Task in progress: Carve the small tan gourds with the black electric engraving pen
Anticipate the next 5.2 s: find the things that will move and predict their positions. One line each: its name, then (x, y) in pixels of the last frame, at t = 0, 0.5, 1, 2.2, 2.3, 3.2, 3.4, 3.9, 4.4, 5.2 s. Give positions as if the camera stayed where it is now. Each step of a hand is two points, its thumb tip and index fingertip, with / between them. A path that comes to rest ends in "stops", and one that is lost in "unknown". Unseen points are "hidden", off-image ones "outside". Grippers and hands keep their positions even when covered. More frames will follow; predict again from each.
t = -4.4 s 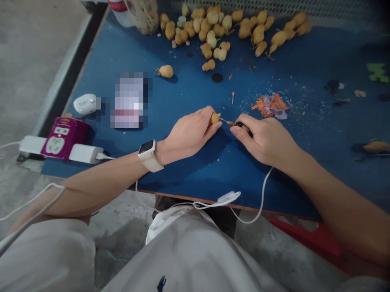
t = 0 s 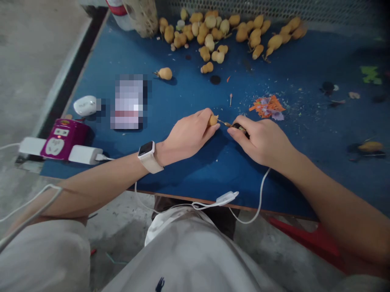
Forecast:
left hand: (213, 125)/(209, 128) (213, 124)/(209, 128) (215, 123)/(207, 129) (216, 121)/(217, 120) (216, 122)/(216, 120) (217, 126)/(215, 126) stops

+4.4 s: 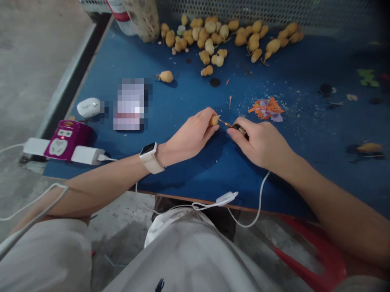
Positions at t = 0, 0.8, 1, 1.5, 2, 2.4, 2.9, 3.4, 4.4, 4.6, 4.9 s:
left hand: (214, 125)/(213, 127) (214, 126)/(214, 126) (214, 124)/(216, 121) (212, 123)/(217, 119) (212, 123)/(216, 120) (210, 124)/(217, 121) (211, 124)/(217, 120) (211, 125)/(216, 121) stops

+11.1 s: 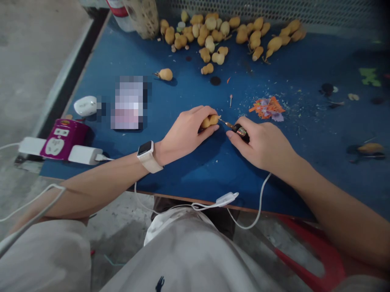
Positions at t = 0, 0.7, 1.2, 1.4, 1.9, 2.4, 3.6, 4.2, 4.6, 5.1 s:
left hand: (213, 125)/(216, 119) (213, 125)/(216, 119) (213, 125)/(215, 120) (213, 124)/(216, 120) (223, 119)/(216, 120) (214, 124)/(212, 119) (216, 125)/(211, 126) (212, 128)/(206, 128) stops

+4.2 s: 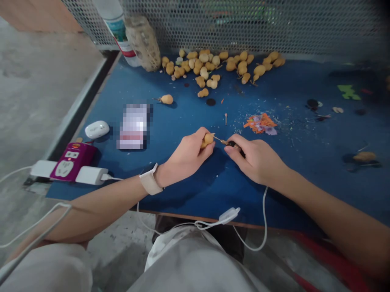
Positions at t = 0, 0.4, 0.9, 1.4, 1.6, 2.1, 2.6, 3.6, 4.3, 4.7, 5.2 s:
right hand: (222, 147)/(227, 152) (222, 146)/(228, 151) (221, 146)/(228, 152) (222, 146)/(230, 151) (222, 146)/(233, 152) (222, 147)/(233, 152) (221, 148)/(230, 155) (220, 148)/(230, 157) (221, 148)/(232, 156) stops

